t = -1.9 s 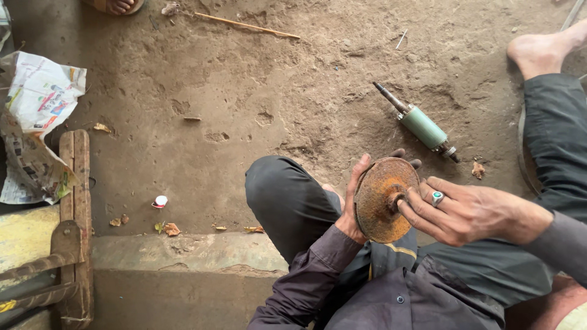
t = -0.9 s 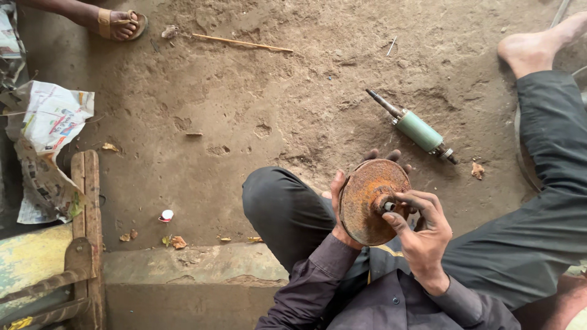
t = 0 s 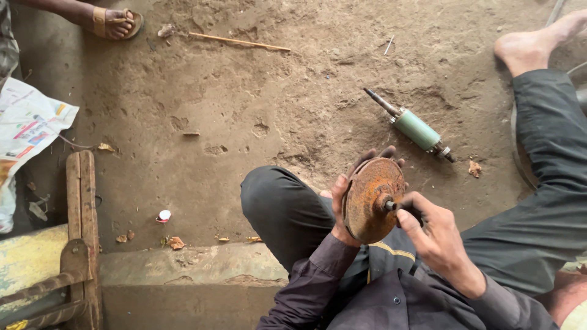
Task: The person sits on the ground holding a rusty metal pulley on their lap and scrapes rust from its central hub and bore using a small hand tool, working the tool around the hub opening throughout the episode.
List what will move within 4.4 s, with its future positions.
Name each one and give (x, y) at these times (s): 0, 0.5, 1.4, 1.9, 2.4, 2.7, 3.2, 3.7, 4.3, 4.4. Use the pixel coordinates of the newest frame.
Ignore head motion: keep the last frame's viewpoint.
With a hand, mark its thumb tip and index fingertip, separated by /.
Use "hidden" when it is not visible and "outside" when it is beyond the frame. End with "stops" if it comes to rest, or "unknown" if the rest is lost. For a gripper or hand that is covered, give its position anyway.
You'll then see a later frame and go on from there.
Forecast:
rusty metal pulley disc: (375, 200) (373, 200) (377, 201) (379, 202) (393, 227) (409, 254) (407, 215) (391, 212) (370, 238) (374, 243)
dark metal rod tool: (392, 205) (395, 208) (403, 213) (404, 210) (420, 239) (441, 265) (433, 224) (411, 220) (397, 253) (403, 260)
left hand: (338, 175)/(373, 150) (339, 177)/(374, 152) (341, 173)/(381, 151) (345, 172)/(384, 151) (353, 194)/(396, 175) (367, 218)/(427, 208) (370, 179)/(412, 163) (349, 175)/(390, 158) (328, 198)/(373, 177) (329, 203)/(375, 182)
right hand: (401, 212)/(403, 211) (398, 210)/(399, 208) (402, 213)/(404, 207) (408, 213)/(410, 211) (421, 238)/(424, 232) (435, 266)/(437, 256) (430, 226)/(433, 219) (413, 219)/(415, 213) (402, 256)/(405, 249) (399, 258)/(404, 251)

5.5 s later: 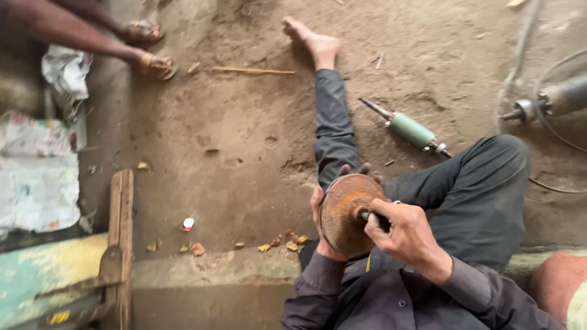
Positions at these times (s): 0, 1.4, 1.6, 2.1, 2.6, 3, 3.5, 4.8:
rusty metal pulley disc: (354, 215) (360, 209) (359, 209) (358, 213) (359, 212) (359, 211) (343, 207) (343, 207)
dark metal rod tool: (372, 218) (385, 217) (385, 218) (378, 221) (382, 225) (376, 218) (442, 171) (380, 214)
left hand: (314, 186)/(349, 166) (318, 183)/(355, 162) (318, 185)/(353, 163) (317, 186)/(353, 165) (317, 186)/(352, 164) (317, 184)/(353, 163) (299, 188)/(330, 160) (311, 191)/(355, 170)
right hand: (370, 223)/(371, 217) (379, 217)/(382, 213) (381, 218)/(384, 215) (382, 221)/(383, 218) (377, 218)/(380, 214) (377, 213)/(379, 210) (454, 192)/(445, 197) (399, 212)/(394, 217)

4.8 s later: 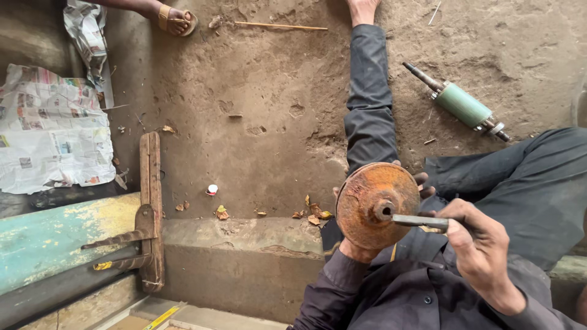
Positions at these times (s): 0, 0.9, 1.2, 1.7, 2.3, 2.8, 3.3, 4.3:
rusty metal pulley disc: (378, 205) (383, 209) (384, 211) (389, 213) (395, 214) (399, 217) (392, 212) (391, 211)
dark metal rod tool: (422, 221) (421, 221) (423, 221) (417, 224) (419, 225) (422, 225) (424, 226) (409, 220)
left hand: (342, 184)/(395, 163) (340, 192)/(401, 167) (342, 198)/(400, 165) (345, 194)/(407, 171) (357, 193)/(416, 170) (359, 198)/(417, 174) (350, 190)/(408, 167) (348, 190)/(409, 166)
right hand: (447, 222)/(438, 225) (447, 229)/(450, 223) (446, 222)/(442, 221) (438, 245)/(428, 229) (420, 238)/(421, 224) (416, 234)/(423, 223) (449, 241)/(450, 217) (431, 232)/(440, 216)

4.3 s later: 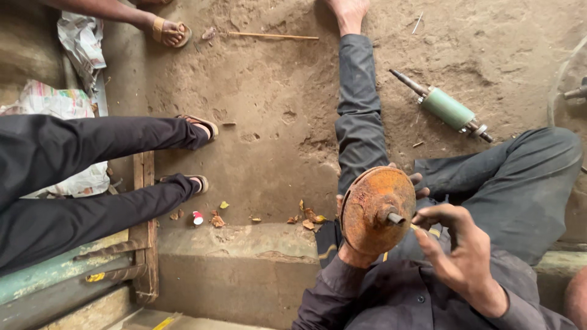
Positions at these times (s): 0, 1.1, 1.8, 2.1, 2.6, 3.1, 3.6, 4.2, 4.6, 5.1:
rusty metal pulley disc: (378, 210) (385, 214) (383, 213) (386, 217) (383, 214) (386, 215) stops
dark metal rod tool: (395, 218) (415, 232) (417, 229) (412, 232) (414, 230) (414, 228) (413, 234) (416, 228) (419, 226) (413, 228)
left hand: (336, 191)/(393, 167) (342, 202)/(403, 168) (343, 196)/(402, 166) (344, 199)/(401, 170) (342, 198)/(398, 170) (345, 199)/(401, 172) (348, 196)/(404, 175) (349, 192)/(406, 171) (350, 188)/(406, 171) (351, 189)/(400, 168)
right hand: (414, 228)/(422, 212) (418, 233)/(418, 229) (415, 228)/(417, 225) (409, 226)/(413, 227) (410, 228)/(414, 228) (412, 228)/(416, 224) (412, 226)/(415, 227) (415, 226)/(419, 226) stops

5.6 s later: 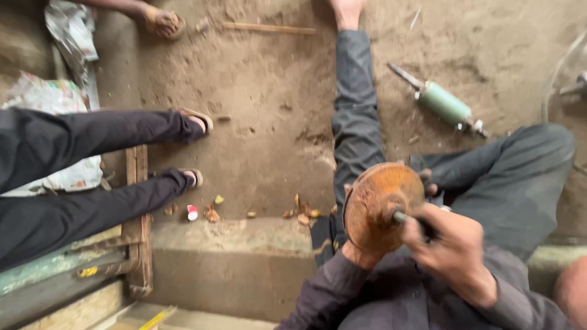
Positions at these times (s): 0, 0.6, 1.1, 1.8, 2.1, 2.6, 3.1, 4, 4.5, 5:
rusty metal pulley disc: (383, 207) (382, 207) (380, 206) (377, 207) (379, 206) (379, 209) (371, 200) (277, 193) (308, 177) (302, 183)
dark metal rod tool: (412, 223) (405, 220) (411, 217) (420, 218) (413, 214) (402, 216) (514, 210) hidden hidden (475, 195)
left hand: (347, 184)/(399, 167) (344, 182)/(395, 160) (345, 180)/(396, 161) (343, 182)/(393, 164) (343, 182)/(394, 159) (342, 191)/(391, 162) (338, 177)/(383, 161) (295, 183)/(257, 170) (328, 174)/(286, 146) (285, 165)/(287, 171)
right hand: (406, 217)/(413, 217) (406, 215)/(407, 212) (403, 214)/(408, 212) (414, 209)/(418, 209) (407, 218)/(412, 208) (402, 219)/(409, 215) (517, 226)/(524, 221) unknown

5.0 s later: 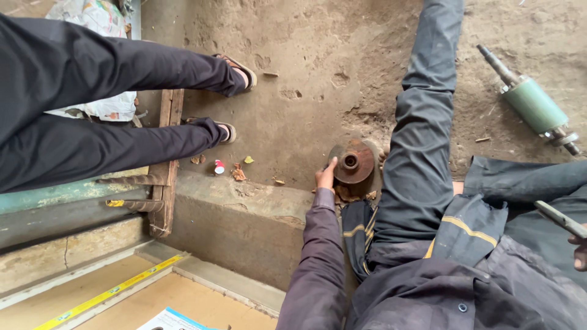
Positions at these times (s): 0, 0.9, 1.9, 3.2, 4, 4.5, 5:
rusty metal pulley disc: (351, 162) (400, 188) (436, 206) (430, 206) (433, 208) (422, 200) (431, 204)
dark metal rod tool: (560, 219) (457, 234) (444, 226) (444, 218) (441, 218) (438, 213) (449, 220)
left hand: (340, 139)/(337, 145) (378, 195)/(374, 194) (417, 207)/(407, 213) (411, 206)/(403, 213) (416, 210)/(407, 218) (405, 200)/(398, 207) (413, 206)/(404, 214)
right hand: (568, 227)/(564, 226) (490, 255)/(485, 248) (475, 238)/(463, 235) (458, 239)/(458, 221) (451, 241)/(449, 219) (439, 233)/(452, 207) (455, 241)/(466, 222)

